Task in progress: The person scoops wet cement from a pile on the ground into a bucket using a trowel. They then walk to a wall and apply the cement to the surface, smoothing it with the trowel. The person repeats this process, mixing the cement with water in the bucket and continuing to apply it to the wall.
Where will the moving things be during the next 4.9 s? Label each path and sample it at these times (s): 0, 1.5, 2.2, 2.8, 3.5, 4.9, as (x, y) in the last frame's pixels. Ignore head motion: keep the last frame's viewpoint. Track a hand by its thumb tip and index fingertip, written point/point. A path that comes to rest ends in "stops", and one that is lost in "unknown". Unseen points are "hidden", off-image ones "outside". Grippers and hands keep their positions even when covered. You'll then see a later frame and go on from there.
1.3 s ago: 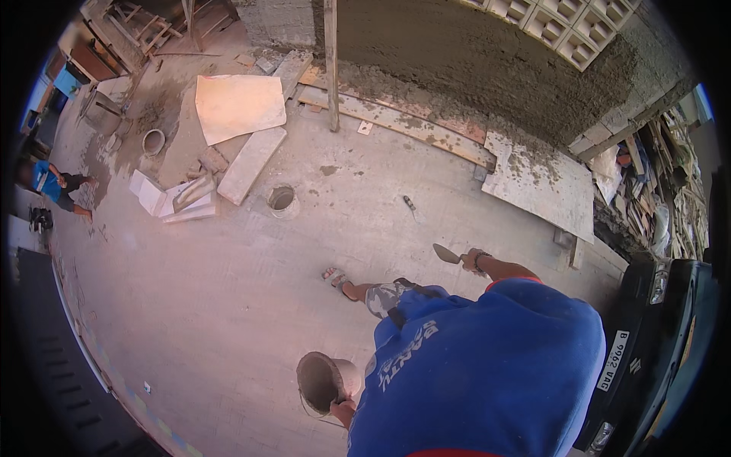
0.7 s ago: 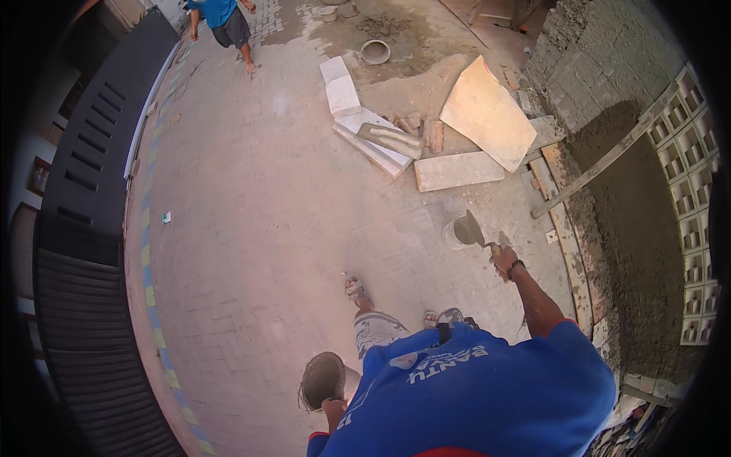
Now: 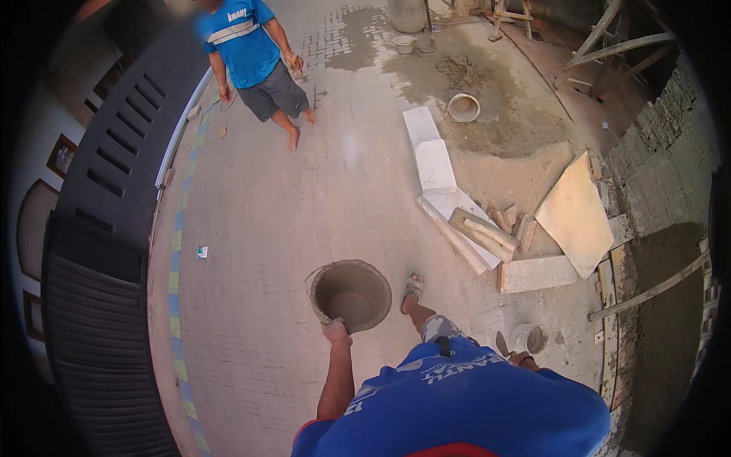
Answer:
grey cement-coated bucket: (351, 296) (316, 79) (384, 27) (423, 27) (428, 59) (433, 59)
wooden-handled pointed trowel: (504, 346) (420, 59) (407, 78) (439, 54) (458, 101) (467, 91)
left hand: (344, 322)/(332, 314) (310, 84)/(310, 86) (372, 27)/(370, 28) (413, 22)/(414, 22) (425, 50)/(426, 51) (429, 51)/(429, 50)
right hand: (509, 362)/(510, 359) (418, 67)/(423, 68) (398, 78)/(396, 79) (425, 51)/(426, 53) (450, 98)/(451, 103) (459, 92)/(462, 94)

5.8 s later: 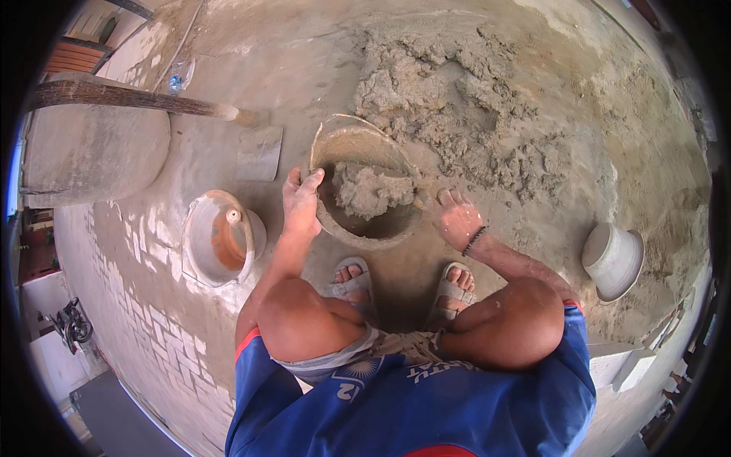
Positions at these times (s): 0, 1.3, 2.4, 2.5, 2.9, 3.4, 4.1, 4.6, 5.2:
grey cement-coated bucket: (363, 186) (334, 197) (318, 195) (316, 194) (312, 189) (314, 193) (311, 202) (298, 203) (295, 198)
wooden-handled pointed trowel: (395, 192) (556, 166) (605, 201) (605, 201) (573, 159) (596, 162) (572, 137) (618, 221) (606, 219)
left hand: (323, 170)/(306, 166) (284, 183)/(275, 174) (276, 174)/(265, 163) (275, 174)/(264, 163) (270, 167)/(271, 162) (272, 171)/(270, 164) (267, 188)/(263, 178) (255, 187)/(251, 190) (254, 179)/(252, 185)
right hand: (441, 218)/(430, 195) (557, 191)/(563, 184) (600, 216)/(604, 216) (599, 216)/(603, 216) (574, 199)/(580, 190) (591, 185)/(595, 185) (571, 163)/(576, 160) (600, 228)/(605, 234) (599, 238)/(602, 239)

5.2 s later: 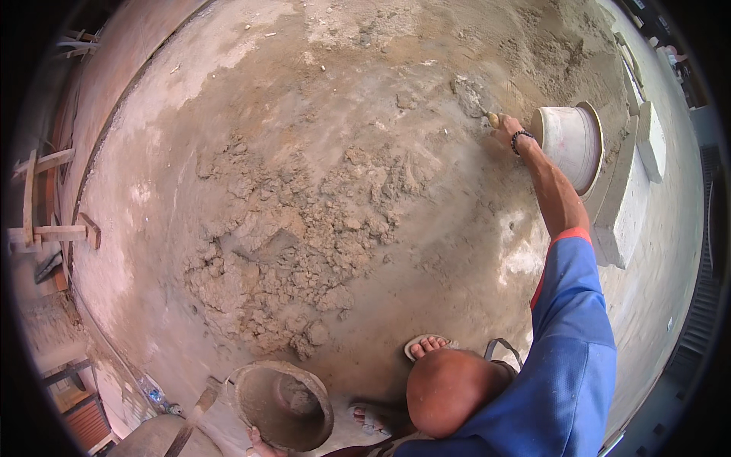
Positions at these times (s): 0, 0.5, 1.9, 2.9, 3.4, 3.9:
wooden-handled pointed trowel: (477, 107) (497, 93) (454, 150) (367, 247) (350, 266) (302, 377)
right hand: (493, 130)/(496, 125) (497, 119)/(505, 119) (481, 174)/(483, 164) (394, 261)/(390, 245) (379, 285)/(380, 267) (353, 363)/(332, 354)

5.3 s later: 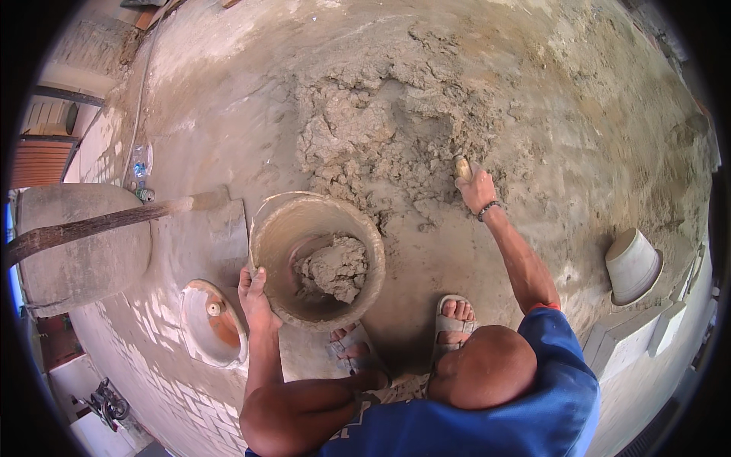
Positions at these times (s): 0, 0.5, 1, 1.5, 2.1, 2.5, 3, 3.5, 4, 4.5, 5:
grey cement-coated bucket: (318, 262) (317, 263) (321, 259) (318, 264) (316, 264) (309, 275) (309, 276) (310, 276) (311, 277) (308, 277) (304, 281)
wooden-handled pointed trowel: (457, 151) (461, 148) (456, 143) (463, 159) (337, 241) (543, 201) (451, 198) (436, 180) (338, 253) (527, 160) (476, 126)
left hand: (263, 268)/(262, 261) (269, 265)/(268, 257) (268, 264)/(267, 260) (266, 271)/(265, 264) (268, 271)/(266, 263) (260, 297)/(261, 285) (260, 296)/(261, 283) (261, 297)/(261, 285) (263, 296)/(262, 286) (261, 298)/(261, 288) (258, 302)/(258, 291)
right hand: (460, 180)/(468, 171) (469, 170)/(471, 159) (461, 174)/(469, 164) (481, 192)/(483, 181) (404, 261)/(383, 242) (542, 240)/(546, 237) (453, 224)/(461, 219) (442, 215)/(450, 206) (398, 271)/(379, 250) (528, 199)/(536, 194) (479, 144)/(488, 139)

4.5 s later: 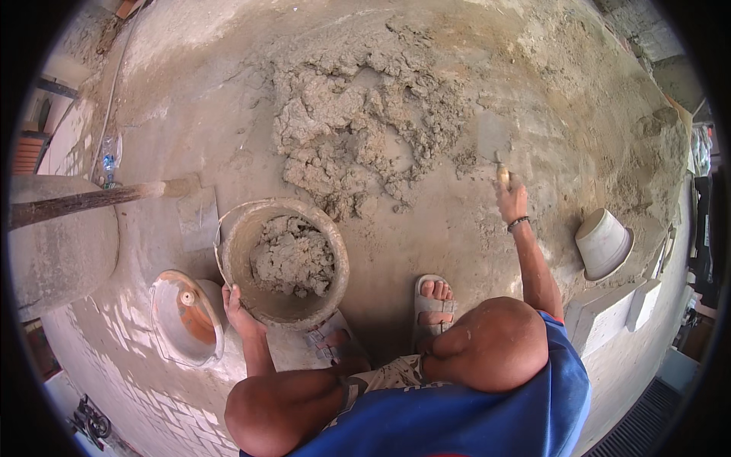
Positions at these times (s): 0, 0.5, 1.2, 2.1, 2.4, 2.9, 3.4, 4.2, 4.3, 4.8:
wooden-handled pointed trowel: (496, 146) (446, 116) (424, 130) (512, 178) (460, 174) (426, 150) (330, 218) (460, 131) (438, 132) (496, 193)
left hand: (236, 288)/(235, 277) (232, 292)/(232, 280) (235, 284)/(235, 274) (234, 287)/(235, 277) (232, 290)/(232, 279) (235, 285)/(236, 274) (237, 284)/(233, 273) (238, 289)/(219, 280) stops
right hand: (498, 182)/(505, 178) (449, 133)/(457, 129) (439, 161)/(446, 153) (508, 208)/(515, 203) (465, 196)/(473, 194) (432, 175)/(437, 174) (383, 254)/(374, 230) (474, 144)/(476, 135) (455, 152)/(457, 139) (494, 232)/(504, 216)

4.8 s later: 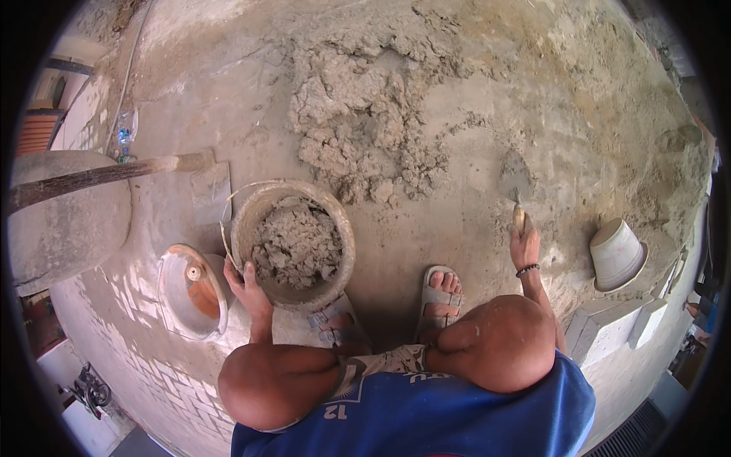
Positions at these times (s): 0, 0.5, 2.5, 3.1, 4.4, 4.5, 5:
grey cement-coated bucket: (291, 244) (292, 244) (272, 272) stops
wooden-handled pointed trowel: (516, 187) (411, 172) (354, 191) (396, 160) (403, 172) (404, 174) (411, 182)
spare wooden-handled trowel: (195, 279) (195, 279) (197, 279) (121, 327) (260, 367) stops
white bucket with orange interior: (193, 291) (193, 291) (193, 291) (193, 291) (166, 277) (164, 272) (223, 223)
left hand: (249, 266)/(233, 254) (249, 262)/(232, 251) (204, 287)/(188, 272) (124, 332)/(112, 332) (188, 324)/(181, 314) (183, 323)/(171, 311) (225, 305)/(186, 286)
right hand: (511, 228)/(523, 213) (411, 197)/(420, 194) (396, 240)/(394, 215) (421, 229)/(429, 211) (430, 237)/(438, 221) (429, 237)/(437, 220) (434, 244)/(440, 224)

